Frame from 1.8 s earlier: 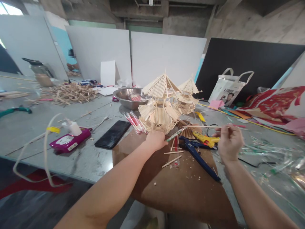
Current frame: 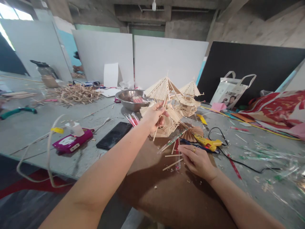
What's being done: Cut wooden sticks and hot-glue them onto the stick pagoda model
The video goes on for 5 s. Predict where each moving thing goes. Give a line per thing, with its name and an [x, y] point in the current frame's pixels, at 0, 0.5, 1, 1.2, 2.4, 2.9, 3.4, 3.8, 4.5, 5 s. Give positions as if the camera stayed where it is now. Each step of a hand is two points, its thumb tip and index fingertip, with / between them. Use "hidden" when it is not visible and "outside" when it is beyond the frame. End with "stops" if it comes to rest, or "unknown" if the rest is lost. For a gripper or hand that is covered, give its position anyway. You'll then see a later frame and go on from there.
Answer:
long wooden stick: [160, 120] [159, 119] [160, 119] [160, 119] [181, 142] [175, 145] [169, 148] [166, 147] [166, 149] [165, 149]
left hand: [165, 108]/[166, 101] [166, 108]/[167, 101] [166, 108]/[166, 101] [166, 107]/[166, 101] [184, 145]/[190, 140] [177, 148]/[186, 143] [181, 146]/[184, 146] [179, 147]/[177, 149] [177, 151]/[176, 151] [175, 152]/[175, 152]
right hand: [185, 156]/[178, 150] [185, 156]/[178, 150] [185, 154]/[179, 150] [185, 154]/[178, 149] [193, 141]/[192, 136] [188, 143]/[190, 139] [186, 145]/[187, 145] [185, 147]/[183, 146] [184, 149]/[186, 152] [184, 149]/[186, 152]

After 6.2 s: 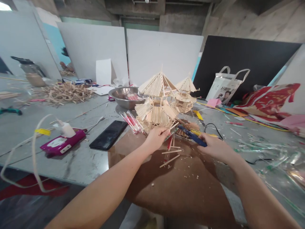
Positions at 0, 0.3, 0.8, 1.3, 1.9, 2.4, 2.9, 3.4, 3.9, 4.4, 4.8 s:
long wooden stick: [164, 134] [166, 133] [171, 138] [180, 148] [168, 133] [169, 137] stops
blue-handled cutter: [193, 136] [204, 127] [202, 132] [197, 133] [189, 136] [183, 140] stops
left hand: [170, 131]/[170, 138] [172, 131]/[171, 138] [178, 136]/[177, 146] [186, 148]/[184, 156] [174, 131]/[173, 138] [177, 136]/[172, 146] [177, 136]/[173, 145] [177, 136]/[173, 146] [176, 137]/[175, 143] [174, 137]/[175, 140] [178, 138]/[176, 145]
right hand: [200, 146]/[199, 143] [207, 137]/[206, 134] [202, 138]/[200, 135] [199, 143]/[188, 133] [190, 147]/[186, 130] [189, 153]/[181, 136] [188, 152]/[182, 137] [189, 152]/[182, 137] [187, 150]/[183, 139] [186, 149]/[183, 138] [186, 150]/[182, 136]

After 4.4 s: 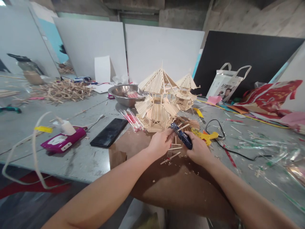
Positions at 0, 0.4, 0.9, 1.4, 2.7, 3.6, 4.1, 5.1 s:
left hand: [174, 134]/[175, 137] [178, 135]/[176, 142] [177, 135]/[176, 141] [178, 135]/[177, 142] [177, 137]/[176, 145] [177, 136]/[178, 140] [176, 137]/[175, 145] [178, 135]/[176, 144]

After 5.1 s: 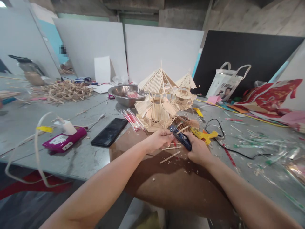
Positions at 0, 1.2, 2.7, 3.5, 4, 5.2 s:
long wooden stick: [170, 138] [169, 135] [162, 143] [162, 143] [163, 138] [156, 150]
short cut wooden stick: hidden hidden hidden hidden [183, 135] [160, 99]
blue-handled cutter: [182, 138] [181, 137] [189, 151] stops
left hand: [177, 135]/[176, 143] [177, 135]/[176, 142] [176, 142]/[171, 145] [177, 140]/[172, 143] [175, 137]/[176, 134] [161, 99]/[160, 102]
right hand: [184, 148]/[180, 136] [185, 147]/[181, 135] [180, 142]/[181, 144] [181, 139]/[182, 144] [184, 135]/[181, 135] [183, 138]/[181, 134]

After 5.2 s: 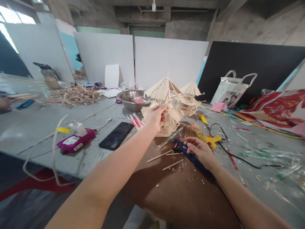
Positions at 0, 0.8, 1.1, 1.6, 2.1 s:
short cut wooden stick: [166, 106] [167, 103] [167, 102] [167, 104] [177, 129]
left hand: [167, 105]/[166, 108] [168, 100]/[166, 103] [168, 100]/[165, 103] [169, 102]/[166, 105] [176, 134]/[175, 136]
right hand: [188, 144]/[186, 140] [188, 145]/[185, 143] [187, 145]/[185, 144] [192, 141]/[190, 141] [211, 138]/[210, 136]

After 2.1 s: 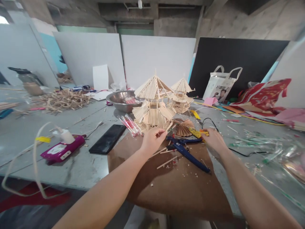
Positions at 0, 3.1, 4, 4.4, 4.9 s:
yellow hot glue gun: [200, 134] [189, 137] [192, 135] [194, 134] [188, 119]
right hand: [203, 133]/[203, 131] [187, 142]/[187, 141] [195, 133]/[192, 132] [195, 131]/[193, 132] unknown

